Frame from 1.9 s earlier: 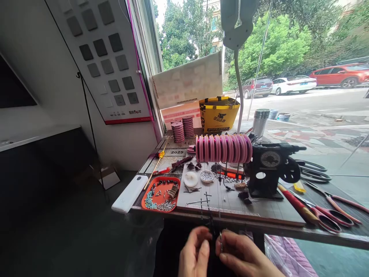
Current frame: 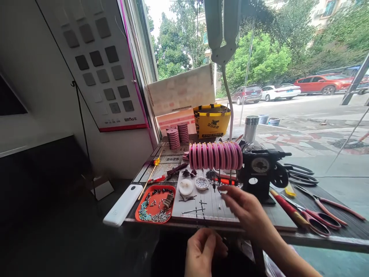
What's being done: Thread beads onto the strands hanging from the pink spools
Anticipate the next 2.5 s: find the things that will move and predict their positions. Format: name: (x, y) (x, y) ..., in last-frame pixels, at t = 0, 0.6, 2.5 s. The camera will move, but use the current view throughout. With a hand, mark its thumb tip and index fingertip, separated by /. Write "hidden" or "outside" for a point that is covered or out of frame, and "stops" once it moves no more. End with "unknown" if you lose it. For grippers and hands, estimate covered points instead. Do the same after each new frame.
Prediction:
thin strand with small dark beads: (219, 215) (221, 191) (222, 215)
left hand: (216, 230)/(221, 243) (226, 194)/(229, 195) (242, 271)/(244, 244)
right hand: (218, 197)/(214, 195) (215, 180)/(217, 188) (222, 180)/(222, 185)

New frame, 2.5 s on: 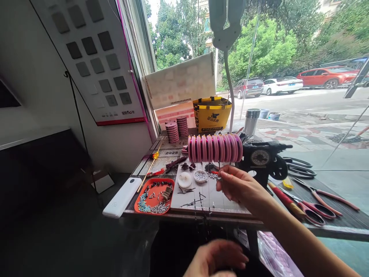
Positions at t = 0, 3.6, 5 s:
thin strand with small dark beads: (220, 206) (213, 196) (213, 231)
left hand: (238, 259)/(241, 233) (215, 207)/(209, 198) unknown
right hand: (220, 172)/(220, 177) (211, 179)/(214, 184) (214, 234)/(216, 243)

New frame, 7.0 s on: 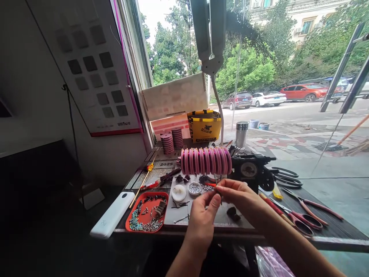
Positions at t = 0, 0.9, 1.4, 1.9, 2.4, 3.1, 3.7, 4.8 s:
thin strand with small dark beads: (218, 192) (217, 227) (217, 228) (213, 205) (211, 185) (209, 188) (205, 218) (212, 225)
right hand: (215, 186)/(218, 192) (213, 191)/(215, 193) (213, 187)/(214, 189) (212, 175)/(211, 180) (210, 177)/(209, 180) (208, 181)/(210, 188) (209, 182)/(212, 187) (211, 180)/(214, 186)

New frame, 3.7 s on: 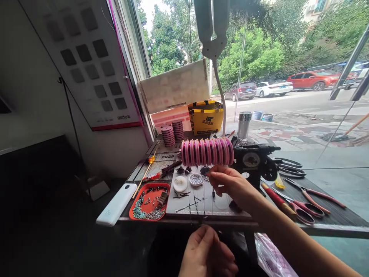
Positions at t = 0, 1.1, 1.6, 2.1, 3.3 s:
thin strand with small dark beads: (206, 208) (212, 215) (213, 216) (214, 203) (213, 220)
right hand: (210, 173)/(213, 178) (212, 172)/(215, 177) (211, 171)/(214, 176) (211, 170)/(214, 173) (214, 218)/(213, 226)

